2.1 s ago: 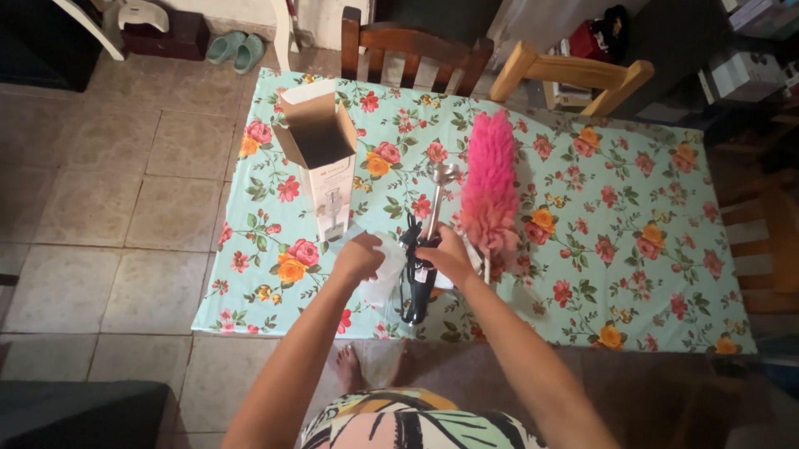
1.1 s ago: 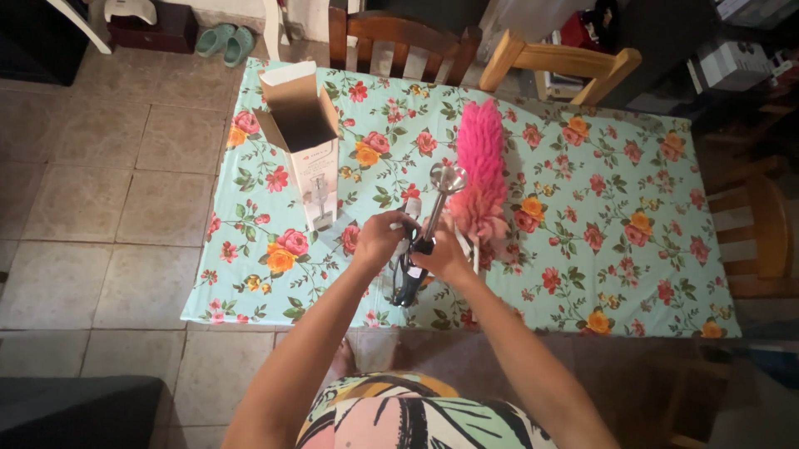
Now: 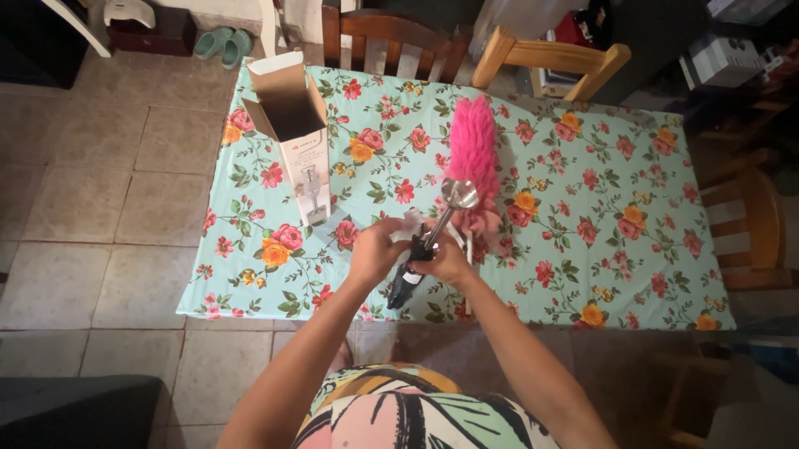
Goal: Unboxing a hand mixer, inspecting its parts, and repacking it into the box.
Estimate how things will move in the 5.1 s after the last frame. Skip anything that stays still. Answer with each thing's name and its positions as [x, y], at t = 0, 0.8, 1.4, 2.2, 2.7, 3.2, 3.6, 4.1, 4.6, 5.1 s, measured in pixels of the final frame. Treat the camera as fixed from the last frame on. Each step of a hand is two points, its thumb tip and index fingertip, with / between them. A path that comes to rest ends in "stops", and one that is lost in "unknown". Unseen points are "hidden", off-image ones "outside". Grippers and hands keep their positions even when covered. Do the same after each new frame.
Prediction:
black and steel hand blender: [424, 247] [425, 253] [425, 254] [418, 252] [418, 249] [419, 248] [422, 248] [483, 207] [474, 205] [455, 208]
clear plastic bag: [387, 268] [360, 275] [377, 281] [377, 286] [380, 287] [373, 270] [367, 275] [378, 269] [386, 275] [394, 275]
left hand: [411, 246]/[409, 227] [351, 247]/[366, 244] [391, 243]/[390, 215] [407, 251]/[402, 218] [409, 248]/[405, 225] [369, 250]/[364, 223] [351, 246]/[371, 239] [377, 255]/[382, 228] [388, 263]/[391, 232] [392, 266]/[407, 235]
right hand: [407, 267]/[417, 228] [412, 267]/[420, 233] [407, 273]/[416, 238] [401, 268]/[415, 230] [396, 254]/[412, 228] [401, 253]/[428, 220] [400, 252]/[423, 228] [440, 228]/[480, 186] [435, 221]/[478, 174] [420, 229]/[451, 183]

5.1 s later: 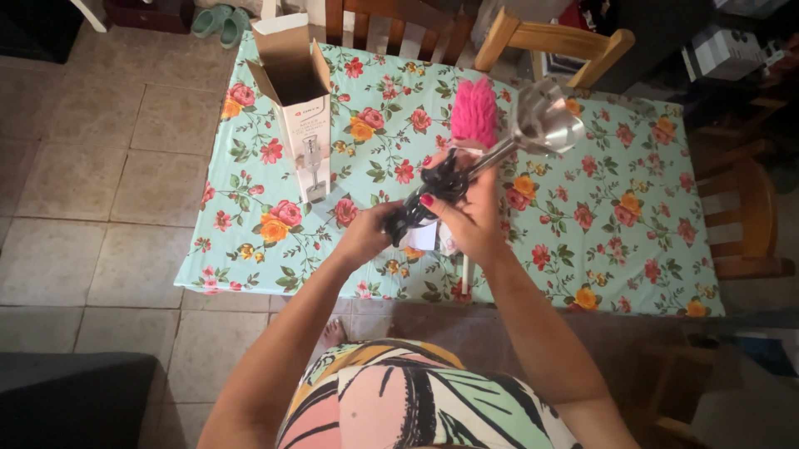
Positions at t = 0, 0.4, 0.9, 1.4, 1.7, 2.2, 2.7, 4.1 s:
black and steel hand blender: [457, 178] [451, 184] [439, 199] [430, 200] [432, 199] [416, 199] [399, 201] [396, 215]
left hand: [392, 239]/[408, 210] [392, 238]/[407, 197] [412, 228]/[427, 184] [393, 226]/[412, 174] [409, 271]/[386, 192] [421, 240]/[409, 199] [416, 250]/[410, 202] [399, 242]/[388, 211]
right hand: [423, 194]/[456, 146] [415, 199]/[445, 161] [399, 219]/[425, 183] [399, 226]/[417, 192] [406, 218]/[426, 183] [388, 222]/[415, 176] [414, 219]/[421, 210] [391, 223]/[391, 212]

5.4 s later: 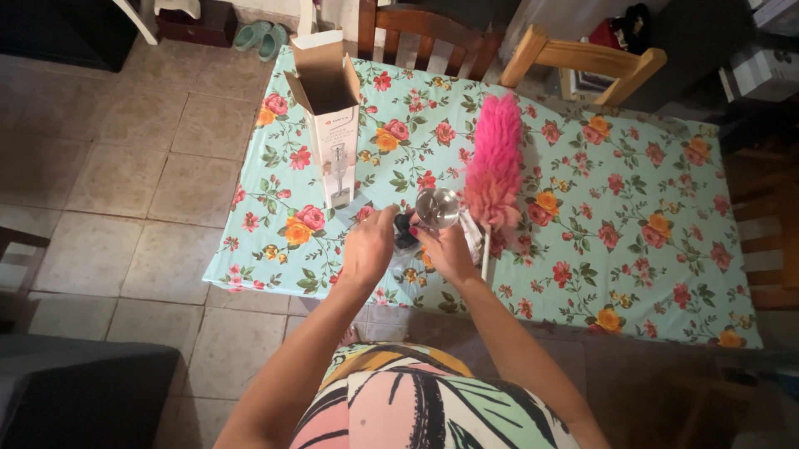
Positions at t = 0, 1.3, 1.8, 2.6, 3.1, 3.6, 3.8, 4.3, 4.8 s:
black and steel hand blender: [419, 221] [419, 223] [417, 224] [420, 217] [422, 217] [428, 204] [432, 202] [433, 202] [495, 152]
clear plastic bag: [404, 253] [398, 251] [406, 256] [413, 243] [411, 240] [396, 234] [397, 235] [398, 234] [438, 209]
tall white cardboard box: [333, 122] [333, 122] [333, 122] [333, 122] [333, 122] [333, 122] [333, 122] [347, 137] [386, 168]
left hand: [385, 223]/[396, 212] [405, 271]/[372, 222] [422, 245]/[399, 210] [420, 236]/[413, 212] [420, 250]/[404, 201] [363, 177]/[289, 142] [359, 175]/[289, 122] [353, 166]/[319, 125] [390, 198]/[364, 151]
right hand: [410, 224]/[409, 219] [410, 225]/[412, 221] [405, 228]/[406, 223] [394, 240]/[409, 228] [410, 248]/[408, 229] [411, 230]/[422, 217] [410, 227]/[423, 214] [412, 230]/[421, 212] [464, 201]/[469, 163]

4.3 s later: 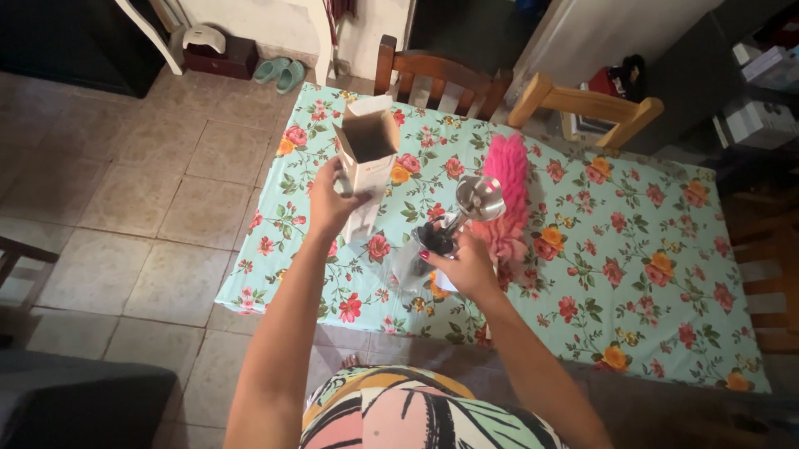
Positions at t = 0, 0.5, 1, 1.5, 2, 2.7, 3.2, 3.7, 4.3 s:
black and steel hand blender: [446, 232] [511, 189] [552, 100] [515, 119] [475, 152] [451, 183] [452, 204] [441, 218] [438, 228]
clear plastic bag: [411, 262] [456, 239] [474, 170] [449, 178] [432, 199] [420, 216] [416, 229] hidden hidden
tall white cardboard box: [367, 168] [403, 199] [407, 221] [411, 227] [411, 235] [411, 235] [412, 240] [408, 244] [405, 248]
left hand: [370, 196]/[340, 157] [405, 227]/[382, 182] [406, 240]/[392, 190] [405, 248]/[396, 196] [406, 254]/[395, 202] [405, 259]/[392, 206] [404, 263]/[393, 211] [403, 265]/[393, 216] [395, 265]/[375, 201]
right hand: [424, 258]/[434, 242] [481, 233]/[485, 198] [523, 137]/[546, 130] [481, 150]/[488, 136] [450, 194]/[458, 161] [430, 221]/[436, 186] [431, 233]/[431, 204] [429, 241]/[423, 213] [422, 247]/[422, 225]

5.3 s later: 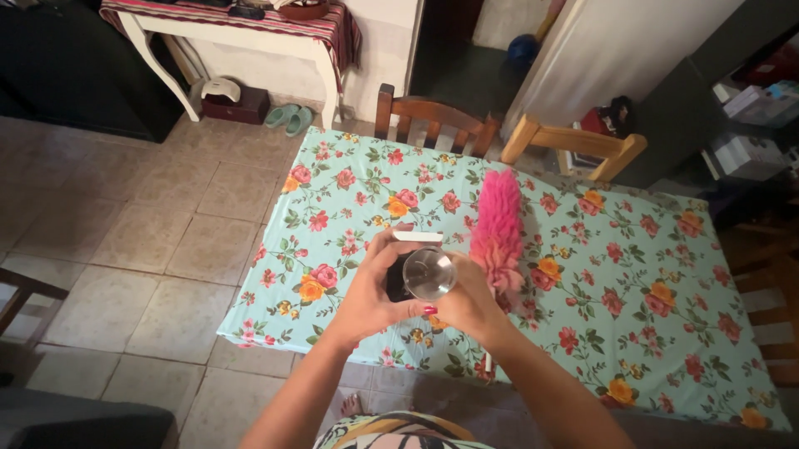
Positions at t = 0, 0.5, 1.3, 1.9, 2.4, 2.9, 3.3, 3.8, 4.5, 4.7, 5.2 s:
tall white cardboard box: [409, 277] [413, 278] [412, 278] [414, 276] [414, 278] [410, 276] [409, 275] [415, 284] [418, 272] [421, 271] [425, 272]
white and black instruction booklet: [448, 299] [448, 299] [448, 299] [448, 299] [448, 299] [448, 299] [448, 299] [453, 292] [513, 206] [503, 210] [466, 232]
left hand: [439, 314]/[423, 252] [437, 315]/[424, 260] [425, 312]/[406, 258] [419, 304]/[405, 255] [413, 303]/[406, 257] [412, 302]/[402, 252] [410, 306]/[400, 252] [417, 317]/[405, 263] [422, 306]/[406, 254] [427, 305]/[411, 254] [433, 302]/[414, 248]
right hand: [424, 288]/[422, 276] [414, 299]/[422, 266] [428, 301]/[419, 260] [434, 303]/[420, 259] [429, 306]/[416, 267] [464, 262]/[470, 245] [451, 300]/[466, 290] [453, 308]/[471, 293] [501, 246]/[529, 225] [493, 251]/[524, 238] [463, 252]/[475, 245]

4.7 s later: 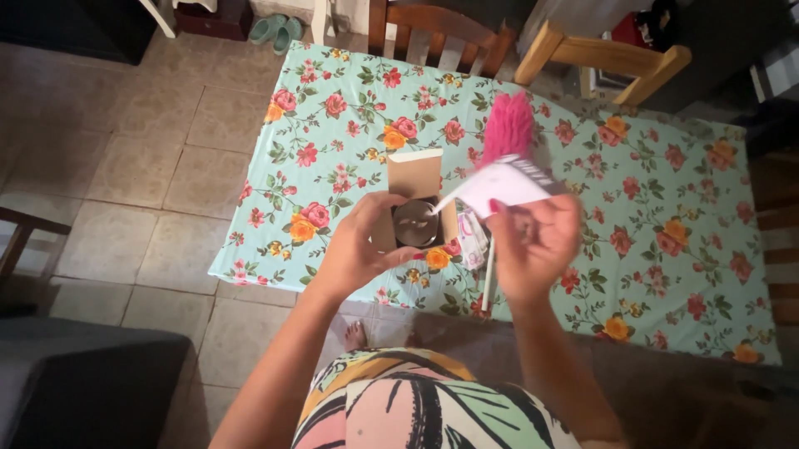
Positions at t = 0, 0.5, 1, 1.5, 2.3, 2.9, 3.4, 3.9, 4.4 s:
black and steel hand blender: [416, 223] [416, 223] [425, 218] [428, 220] [428, 225] [397, 209] hidden hidden hidden
tall white cardboard box: [413, 218] [418, 219] [414, 209] [419, 210] [422, 210] [398, 203] [395, 200] stops
white and black instruction booklet: [499, 187] [441, 200] [479, 202] [460, 204] [454, 202] hidden hidden hidden hidden
left hand: [419, 256]/[402, 200] [426, 253]/[406, 192] [437, 241]/[397, 188] [450, 245]/[408, 191] [446, 246]/[408, 191] [411, 225]/[355, 159] [411, 229]/[390, 178] [406, 224]/[407, 186] [399, 210]/[397, 190]
right hand: [496, 199]/[534, 184] [461, 199]/[475, 191] [465, 204]/[491, 188] [455, 212]/[470, 169] [459, 213]/[448, 207] [421, 222]/[419, 181] [409, 218]/[401, 193] [435, 178]/[444, 155] [413, 182]/[405, 166]

